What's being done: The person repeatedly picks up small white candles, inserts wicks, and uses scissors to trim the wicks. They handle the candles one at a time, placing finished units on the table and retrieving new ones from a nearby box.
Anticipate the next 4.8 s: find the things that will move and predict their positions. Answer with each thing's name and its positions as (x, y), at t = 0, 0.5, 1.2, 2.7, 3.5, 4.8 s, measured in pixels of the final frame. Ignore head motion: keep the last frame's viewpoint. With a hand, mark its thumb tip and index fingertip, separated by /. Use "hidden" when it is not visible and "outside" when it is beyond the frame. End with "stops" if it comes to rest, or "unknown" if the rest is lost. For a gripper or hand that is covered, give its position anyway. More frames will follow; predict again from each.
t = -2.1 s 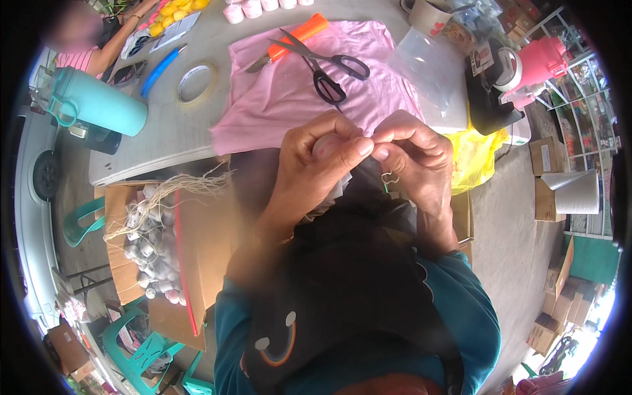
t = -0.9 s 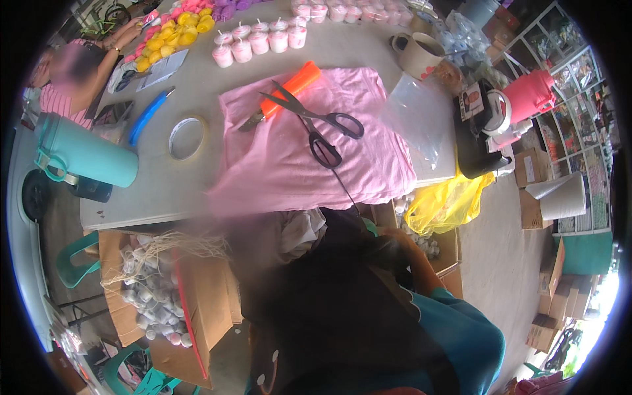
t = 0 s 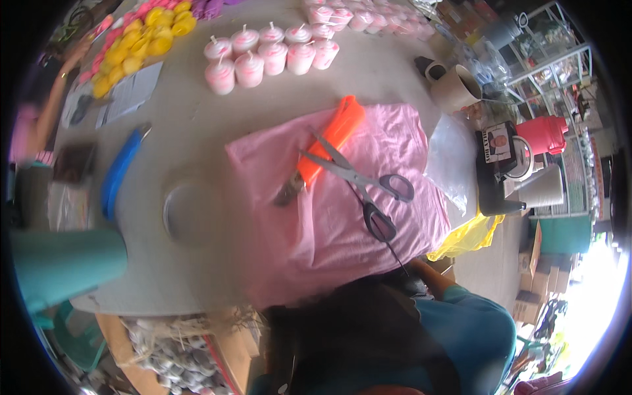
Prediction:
left hand: (258, 318)/(258, 320) (240, 287)/(239, 289) (246, 283)/(246, 282) (238, 288)/(237, 285) (257, 346)/(253, 336) (389, 323)/(399, 283)
right hand: (388, 259)/(387, 261) (381, 266)/(381, 267) (376, 270)/(378, 270) (382, 267)/(383, 265) (403, 279)/(401, 279) (412, 297)/(420, 302)

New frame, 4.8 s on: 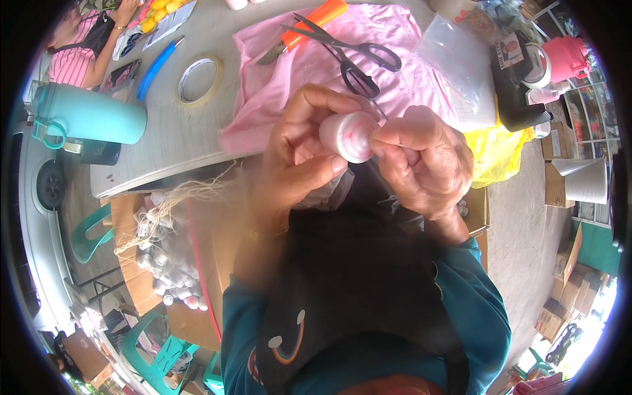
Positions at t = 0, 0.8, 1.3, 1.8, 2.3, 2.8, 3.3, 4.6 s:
small white-pink candle with wick: (350, 136) (338, 126) (345, 127) (345, 126) (345, 127) (349, 127) (331, 117) hidden
left hand: (346, 163)/(353, 105) (344, 151)/(339, 98) (353, 156)/(349, 103) (354, 148)/(346, 101) (352, 149)/(347, 103) (356, 151)/(351, 103) (340, 139)/(327, 68) (358, 133)/(356, 124)
right hand: (379, 137)/(382, 131) (377, 140)/(384, 117) (383, 134)/(376, 115) (378, 134)/(384, 124) (376, 135)/(379, 122) (375, 137)/(373, 123) (376, 140)/(370, 123) (365, 115)/(369, 110)

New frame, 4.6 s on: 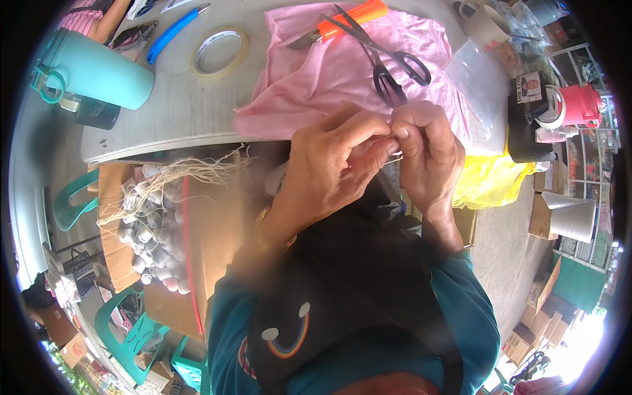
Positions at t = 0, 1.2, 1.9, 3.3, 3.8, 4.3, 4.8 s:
small white-pink candle with wick: hidden hidden (331, 133) (334, 136) (335, 136) (335, 141) (338, 155)
left hand: (384, 139)/(384, 130) (364, 120)/(365, 101) (362, 126)/(363, 114) (363, 128)/(364, 117) (370, 131)/(372, 115) (368, 135)/(373, 121) (321, 97)/(349, 74)
right hand: (394, 123)/(400, 120) (380, 116)/(381, 106) (378, 120)/(378, 108) (376, 130)/(380, 114) (389, 124)/(391, 115) (386, 125)/(388, 119) (408, 124)/(416, 121)

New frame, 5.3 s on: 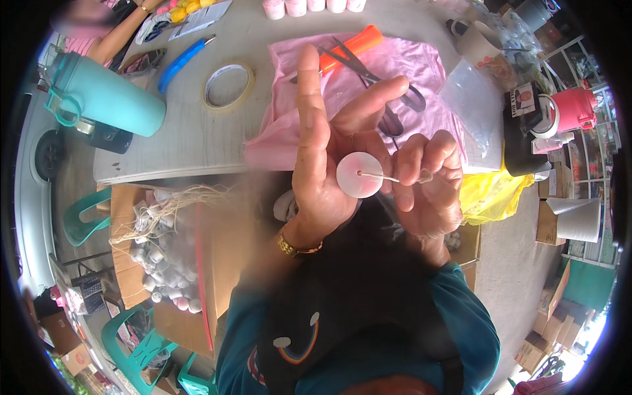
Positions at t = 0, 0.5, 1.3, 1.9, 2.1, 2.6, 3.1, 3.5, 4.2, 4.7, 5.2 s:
small white-pink candle with wick: (359, 175) (373, 168) (337, 157) (346, 156) (340, 157) (318, 155) (325, 165) (325, 170) (316, 183) (327, 170) (336, 164)
left hand: (300, 112)/(312, 52) (309, 119)/(282, 43) (322, 122)/(356, 56) (379, 143)/(370, 142) (375, 143)/(366, 142) (352, 140)/(347, 142) (352, 146)/(358, 145) (348, 154)/(364, 147) (323, 174)/(350, 177) (348, 156)/(369, 150) (361, 154)/(380, 141)
right hand: (428, 177)/(436, 167) (443, 162)/(439, 152) (410, 136)/(423, 131) (426, 128)/(427, 127) (426, 127)/(425, 128) (423, 125)/(416, 101) (402, 123)/(405, 116) (399, 141)/(401, 126) (410, 139)/(409, 132) (399, 173)/(407, 141) (387, 194)/(406, 179)

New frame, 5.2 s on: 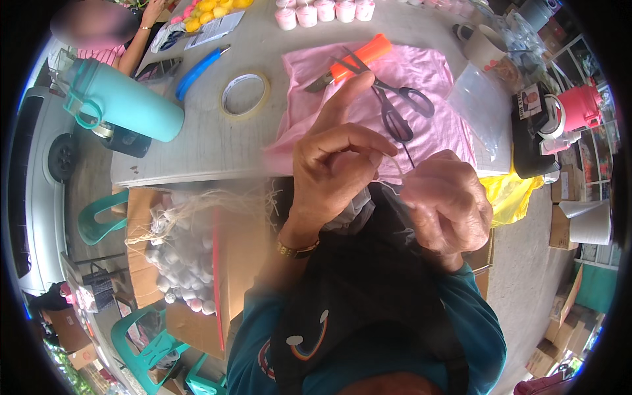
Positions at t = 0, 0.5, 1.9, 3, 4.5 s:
small white-pink candle with wick: (348, 168) (363, 168) (355, 164) hidden (346, 166)
left hand: (372, 159)/(389, 146) (395, 170)/(401, 162) (392, 157)/(392, 146) (372, 142)/(366, 135) (375, 155)/(376, 144)
right hand: (395, 196)/(413, 181) (439, 164)/(455, 158) (399, 151)/(401, 145) (390, 133)/(393, 135) (395, 140)/(399, 131)

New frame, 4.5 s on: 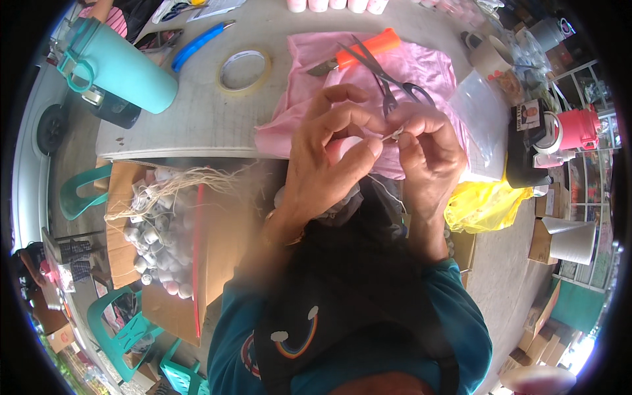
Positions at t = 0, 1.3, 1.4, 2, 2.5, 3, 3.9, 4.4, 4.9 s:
small white-pink candle with wick: (345, 152) (368, 144) (365, 148) (337, 134) (374, 154) (369, 164) (384, 226) (319, 155) (358, 130)
black-handled scissors: (382, 75) (382, 75) (382, 75) (382, 75) (382, 75) (382, 75) (387, 80) (389, 82) (462, 88)
left hand: (377, 144)/(378, 133) (398, 150)/(385, 113) (398, 156)/(385, 123) (385, 137)/(363, 129) (405, 161)/(390, 157) (399, 174)/(392, 157) (372, 241)/(403, 205) (355, 173)/(332, 125) (373, 137)/(356, 118)
right hand: (398, 131)/(404, 123) (361, 159)/(352, 142) (360, 161)/(352, 147) (452, 170)/(421, 168) (440, 137)/(434, 157) (437, 129)/(426, 138) (462, 154)/(441, 173) (387, 91)/(393, 66) (457, 73)/(451, 87)

